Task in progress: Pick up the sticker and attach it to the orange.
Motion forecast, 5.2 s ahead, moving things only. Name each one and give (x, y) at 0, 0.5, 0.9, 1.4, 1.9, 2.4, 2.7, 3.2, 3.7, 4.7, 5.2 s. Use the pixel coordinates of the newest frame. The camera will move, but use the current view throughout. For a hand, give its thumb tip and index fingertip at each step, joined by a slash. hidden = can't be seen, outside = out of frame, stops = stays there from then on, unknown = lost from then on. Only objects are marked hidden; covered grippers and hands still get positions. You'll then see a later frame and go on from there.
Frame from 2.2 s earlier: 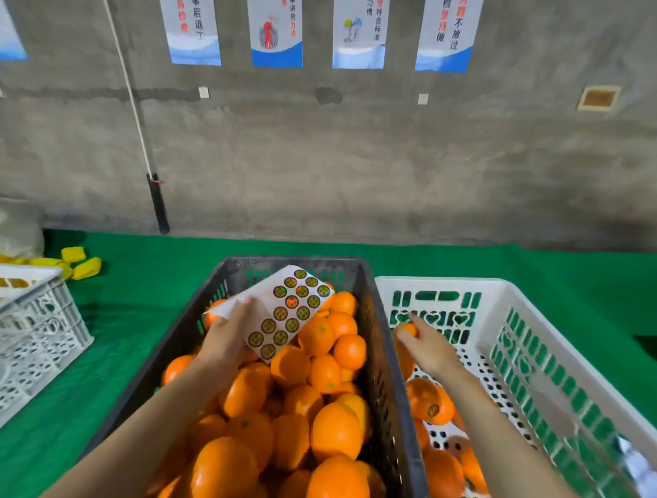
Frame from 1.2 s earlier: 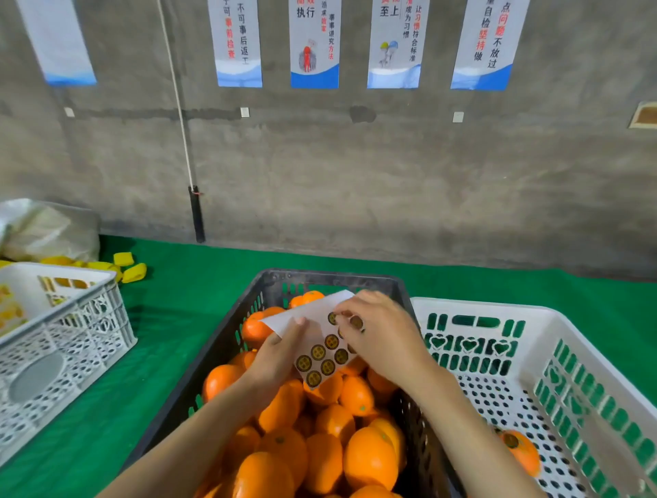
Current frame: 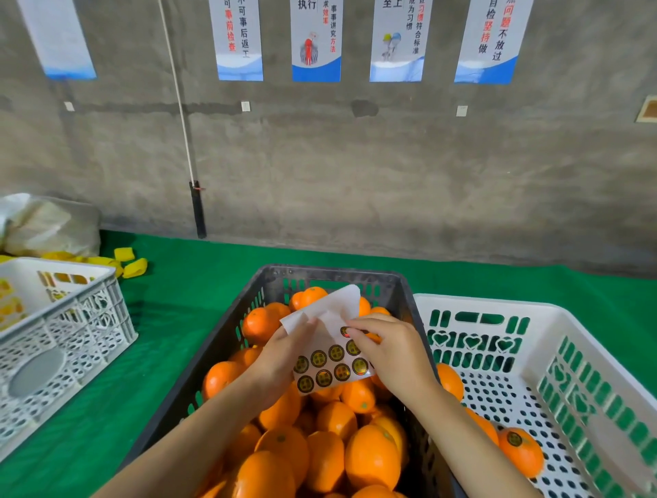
white sticker sheet: (326, 341) (304, 323) (295, 320) (296, 321) (296, 321) (295, 323) (298, 325) (297, 324) (296, 323) (291, 306) (297, 312)
orange: (350, 351) (350, 351) (350, 351) (350, 351) (350, 351) (350, 351) (350, 351) (350, 351) (348, 347) (454, 352) (477, 396)
round shiny sticker: (346, 332) (343, 345) (348, 348) (353, 350) (347, 343) (353, 350) (353, 350) (350, 347) (351, 346) (457, 337) hidden
left hand: (313, 314)/(325, 311) (281, 307)/(286, 308) (268, 302)/(273, 314) (272, 301)/(277, 312) (272, 305)/(280, 314) (273, 307)/(280, 314) (274, 309)/(282, 314) (274, 310)/(285, 318) (274, 308)/(283, 316) (273, 304)/(287, 316) (279, 307)/(290, 317)
right hand: (350, 330)/(344, 319) (345, 345)/(341, 330) (354, 336)/(350, 340) (354, 344)/(351, 349) (350, 337)/(348, 341) (357, 337)/(352, 327) (348, 334)/(355, 335) (345, 344)/(351, 330) (340, 367)/(350, 329) (444, 354)/(459, 342) (436, 358)/(446, 347)

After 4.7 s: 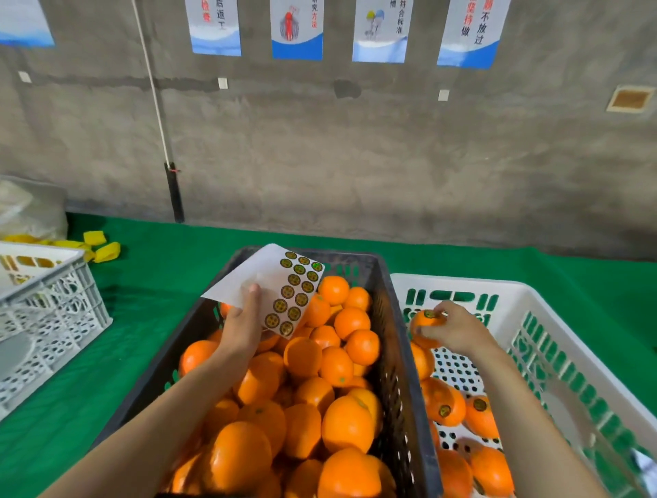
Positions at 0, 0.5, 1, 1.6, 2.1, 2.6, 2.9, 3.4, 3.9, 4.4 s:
white sticker sheet: (269, 286) (275, 292) (277, 293) (296, 308) (320, 325) (342, 327) (342, 319) (340, 323) (340, 320) (334, 306)
orange: (427, 328) (447, 367) (478, 371) stops
left hand: (251, 284)/(266, 296) (257, 288)/(268, 297) (259, 289)/(270, 298) (275, 293)/(284, 293) (295, 301)/(308, 299) (342, 317)/(341, 299) (342, 322)/(341, 302) (337, 320)/(341, 308) (332, 320)/(334, 312) (360, 369)/(367, 347)
right hand: (418, 330)/(432, 318) (411, 334)/(421, 324) (432, 348)/(428, 326) (444, 310)/(433, 304) (356, 296)/(359, 283) (356, 292)/(346, 302) (356, 292)/(348, 293) (356, 293)/(350, 286) (355, 294)/(349, 283) (379, 286)/(381, 274)

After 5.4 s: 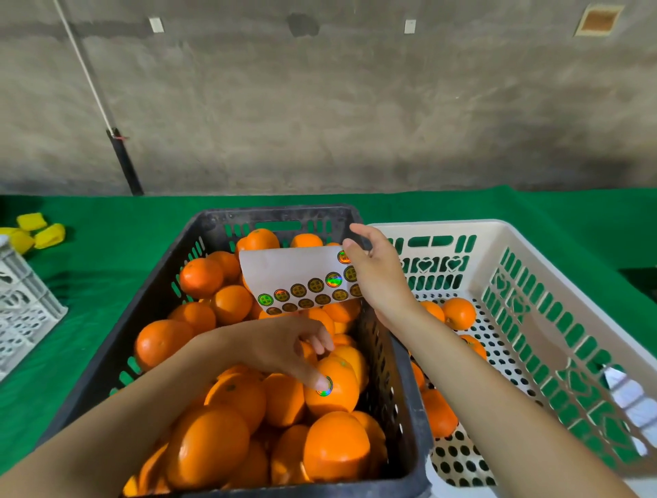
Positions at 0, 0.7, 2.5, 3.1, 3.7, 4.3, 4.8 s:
white sticker sheet: (300, 277) (303, 259) (260, 325) (290, 301) (304, 309) (299, 279) (299, 284)
large orange: (332, 386) (319, 294) (400, 308) (426, 317) stops
round shiny sticker: (323, 386) (297, 305) hidden hidden hidden hidden hidden
round shiny sticker: hidden hidden (287, 289) (287, 289) (304, 265) (301, 272) (295, 392)
left hand: (328, 380)/(334, 353) (316, 315)/(335, 270) (297, 271)/(290, 284) (299, 255)/(307, 257) (310, 267)/(323, 271) (273, 248)/(293, 253) (264, 247)/(275, 252)
right hand: (348, 240)/(349, 222) (350, 238)/(351, 222) (405, 319)/(410, 301) (314, 260)/(311, 245) (316, 269)/(312, 257) (308, 275)/(304, 274) (295, 380)/(291, 379)

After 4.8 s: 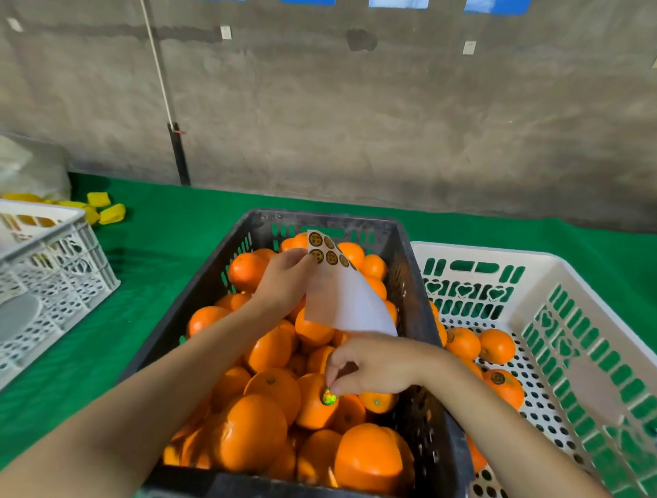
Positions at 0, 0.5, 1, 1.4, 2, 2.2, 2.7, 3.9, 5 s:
white sticker sheet: (344, 291) (344, 293) (347, 292) (341, 295) (341, 295) (344, 293) (340, 289) (341, 283) (369, 324)
orange: (316, 400) (316, 400) (316, 400) (316, 400) (315, 398) (316, 398) (326, 389) (457, 343) hidden
left hand: (315, 250)/(325, 256) (321, 255)/(329, 266) (326, 264)/(320, 284) (317, 263)/(308, 280) (316, 265)/(310, 280) (320, 264)/(317, 282) (310, 252)/(310, 272) (309, 242)/(320, 246) (361, 294)/(385, 285)
right hand: (330, 384)/(325, 382) (330, 386)/(323, 387) (322, 395)/(351, 373) (324, 399)/(314, 369) (320, 396)/(306, 369) (322, 400)/(303, 368) (333, 410)/(306, 360) (450, 322)/(462, 325) (371, 281)/(371, 265)

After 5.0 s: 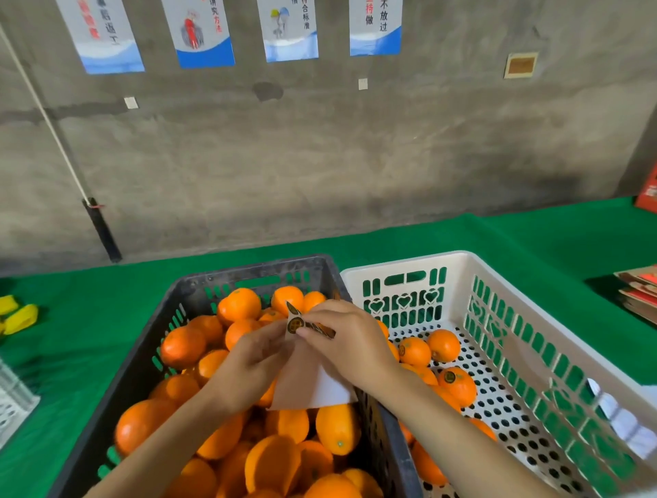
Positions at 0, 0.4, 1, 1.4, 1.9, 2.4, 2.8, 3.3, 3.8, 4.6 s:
white sticker sheet: (308, 370) (302, 372) (300, 356) (272, 316) (246, 318) (253, 318) (254, 318) (258, 320) (260, 322) (264, 324)
round shiny sticker: hidden hidden hidden hidden (252, 438) (255, 454) (258, 452) stops
left hand: (294, 343)/(314, 327) (279, 318)/(301, 344) (276, 322)/(300, 326) (225, 299)/(242, 303) (206, 301)/(223, 305) (214, 301)/(228, 305) (216, 303)/(230, 309) (220, 302)/(230, 303) (223, 303)/(233, 309) (225, 303)/(237, 303)
right hand: (299, 327)/(298, 311) (299, 339)/(294, 329) (297, 330)/(292, 325) (306, 324)/(306, 331) (248, 428)/(268, 420) (261, 454)/(258, 456) (277, 423)/(257, 450) (281, 420)/(247, 437) (277, 433)/(243, 438) (288, 475)/(234, 448)

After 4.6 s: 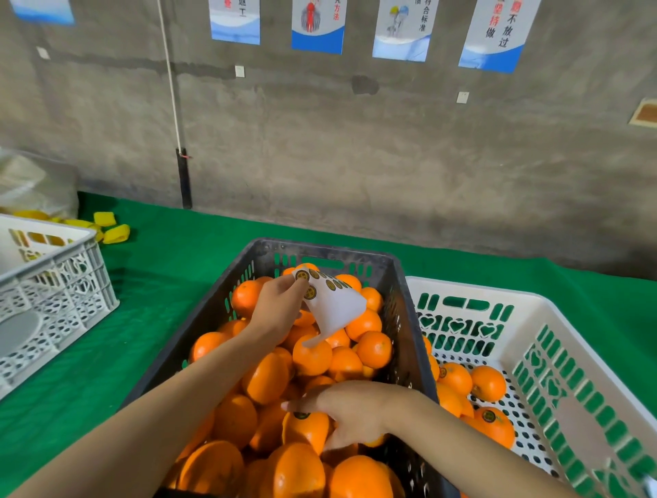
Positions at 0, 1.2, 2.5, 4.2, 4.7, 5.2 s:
white sticker sheet: (331, 302) (332, 311) (335, 289) (329, 289) stops
orange: (306, 429) (457, 371) (483, 386) stops
round shiny sticker: hidden hidden (351, 301) (362, 404) stops
left hand: (303, 272)/(313, 275) (296, 280)/(312, 281) (334, 285)/(345, 289) (316, 275)/(311, 290) (312, 275)/(307, 290) (314, 279)/(308, 296)
right hand: (321, 443)/(280, 401) (443, 365)/(466, 362) (356, 308)/(354, 292) (352, 381)/(352, 382) unknown

